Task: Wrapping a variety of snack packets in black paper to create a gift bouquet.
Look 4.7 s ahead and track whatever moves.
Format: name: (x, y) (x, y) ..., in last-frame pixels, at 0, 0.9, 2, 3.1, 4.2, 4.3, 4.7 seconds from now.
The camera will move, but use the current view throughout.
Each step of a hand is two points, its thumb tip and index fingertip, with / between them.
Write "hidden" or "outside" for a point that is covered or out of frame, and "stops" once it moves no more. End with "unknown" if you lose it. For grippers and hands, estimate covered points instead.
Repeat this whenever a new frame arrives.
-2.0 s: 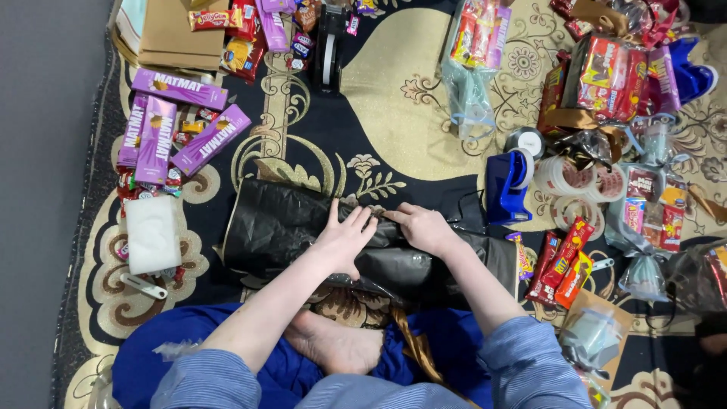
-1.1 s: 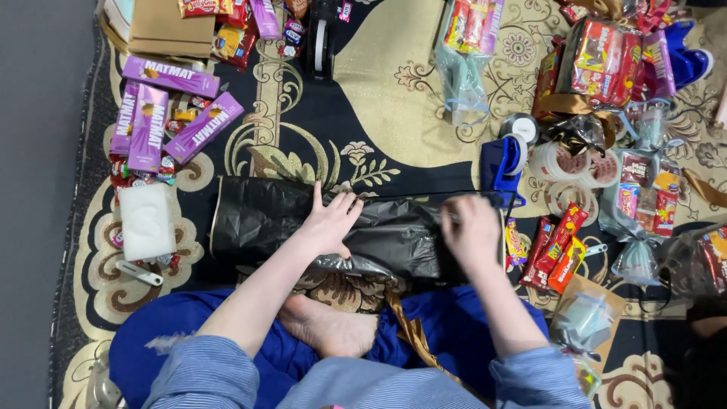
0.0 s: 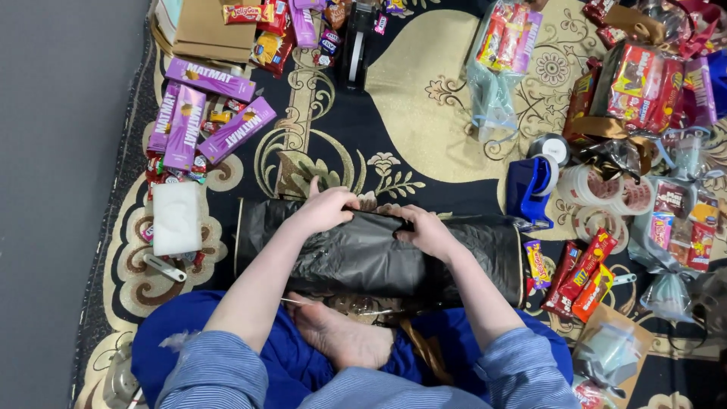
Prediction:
snack bundle wrapped in black paper: (377, 252) (373, 253) (374, 256) (380, 257) (381, 252) (381, 249) (388, 233)
left hand: (349, 216)/(355, 210) (364, 241)/(382, 218) (367, 303)/(390, 236) (365, 291)/(387, 235) (370, 288)/(377, 241) (379, 291)/(382, 274) (354, 250)/(360, 243)
right hand: (397, 238)/(389, 212) (403, 255)/(402, 245) (381, 299)/(388, 299) (383, 301)/(387, 300) (389, 293)/(379, 230) (389, 290)/(383, 228) (394, 255)/(393, 218)

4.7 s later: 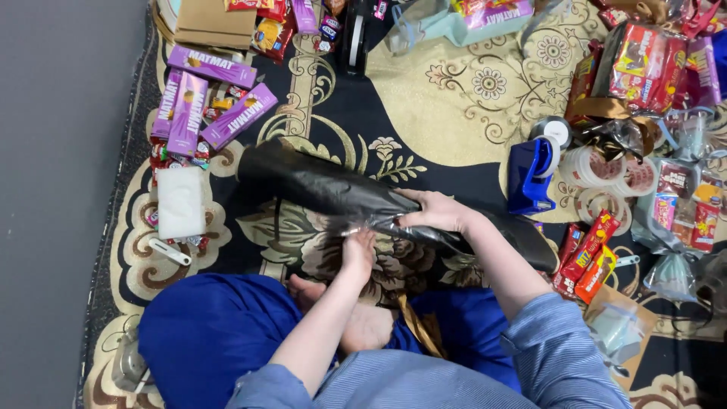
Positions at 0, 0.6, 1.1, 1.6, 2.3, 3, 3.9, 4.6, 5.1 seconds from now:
snack bundle wrapped in black paper: (392, 210) (437, 143) (479, 139) (398, 260) (392, 214) (386, 211) stops
left hand: (358, 228)/(364, 223) (375, 167)/(377, 143) (332, 113)/(401, 130) (400, 203)/(396, 201) (371, 238)/(379, 174) (370, 242)/(382, 186) (368, 239)/(385, 187) (369, 239)/(382, 186) (370, 245)/(382, 184)
right hand: (397, 227)/(397, 194) (495, 170)/(474, 161) (540, 197)/(527, 156) (455, 285)/(449, 233) (390, 256)/(393, 209) (425, 197)/(417, 169) (381, 274)/(386, 263) (389, 246)/(393, 245) (391, 241)/(399, 240)

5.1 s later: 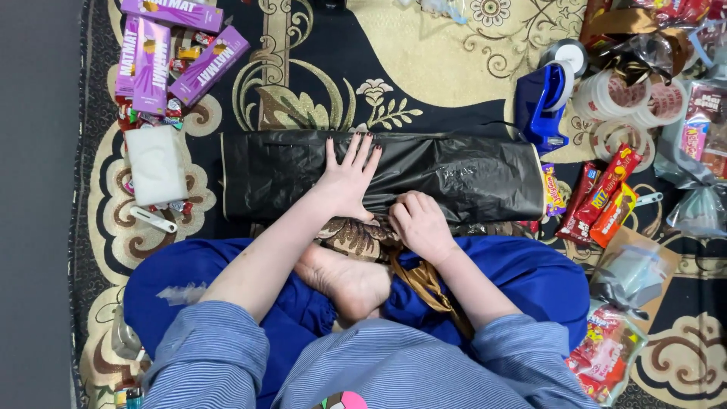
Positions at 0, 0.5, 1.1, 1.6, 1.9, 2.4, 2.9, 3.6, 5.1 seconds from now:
left hand: (369, 216)/(378, 149) (371, 217)/(378, 149) (370, 220)/(378, 151) (381, 207)/(376, 153) (369, 217)/(379, 151) (368, 217)/(379, 151) (368, 218)/(379, 151) stops
right hand: (389, 210)/(398, 209) (485, 218)/(494, 214) (392, 225)/(389, 196) (399, 218)/(401, 216) (398, 223)/(400, 222) (396, 218)/(401, 219) (386, 223)/(390, 220) (394, 212)/(396, 214) (382, 219)/(384, 213)

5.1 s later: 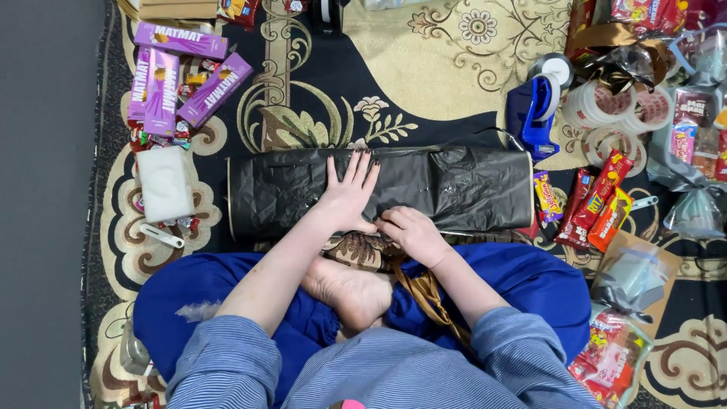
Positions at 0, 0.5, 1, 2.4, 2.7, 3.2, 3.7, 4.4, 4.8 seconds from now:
left hand: (371, 229)/(376, 165) (371, 230)/(376, 167) (376, 221)/(368, 186) (361, 229)/(370, 173) (367, 235)/(373, 167) (368, 234)/(377, 166) (371, 229)/(379, 167) (377, 228)/(385, 168) (376, 228)/(385, 167)
right hand: (378, 228)/(379, 222) (380, 226)/(386, 213) (389, 231)/(374, 169) (383, 228)/(372, 168) (383, 230)/(376, 168) (382, 231)/(379, 171) (471, 162)/(457, 132) (559, 138)/(558, 142) (574, 148)/(577, 153)

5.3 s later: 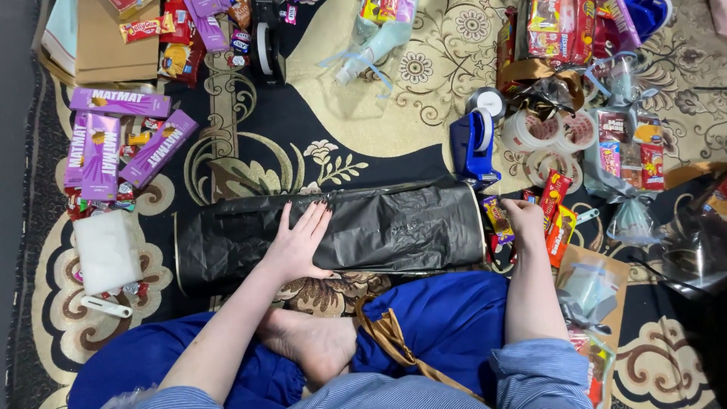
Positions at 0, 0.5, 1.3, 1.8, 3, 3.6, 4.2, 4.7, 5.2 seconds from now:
snack bundle wrapped in black paper: (332, 235) (331, 236) (326, 236) (325, 238) (310, 229) (309, 223) stops
piece of clear tape: (495, 191) (490, 191) (340, 205) (329, 208) hidden hidden hidden hidden hidden
piece of clear tape: hidden hidden hidden hidden hidden (490, 170) (474, 212) (354, 245) (331, 257)
left hand: (327, 272)/(329, 212) (327, 273)/(328, 212) (322, 275)/(323, 213) (322, 275)/(324, 214) (312, 268)/(313, 212) (315, 261)/(304, 207) stops
right hand: (500, 204)/(503, 205) (492, 196)/(492, 199) (345, 203)/(344, 204) (337, 212)/(338, 213) (492, 168)/(496, 169) (500, 169)/(501, 175) (476, 212)/(479, 211) (355, 248)/(356, 244) (333, 259)/(336, 255)

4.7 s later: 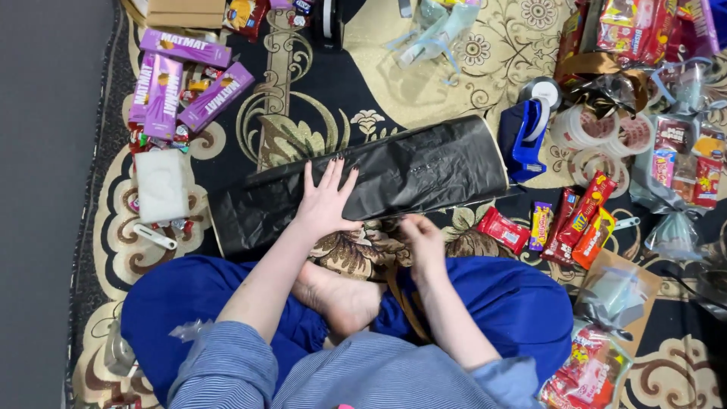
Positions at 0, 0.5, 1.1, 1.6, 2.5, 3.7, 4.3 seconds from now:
piece of clear tape: (400, 219) (373, 228) (370, 225) (368, 221) hidden hidden hidden
right hand: (401, 222)/(402, 218) (374, 230)/(378, 228) (375, 227)/(378, 230) (369, 221)/(375, 224) (372, 226)/(365, 207) (433, 219)/(439, 213) (535, 158)/(537, 159)

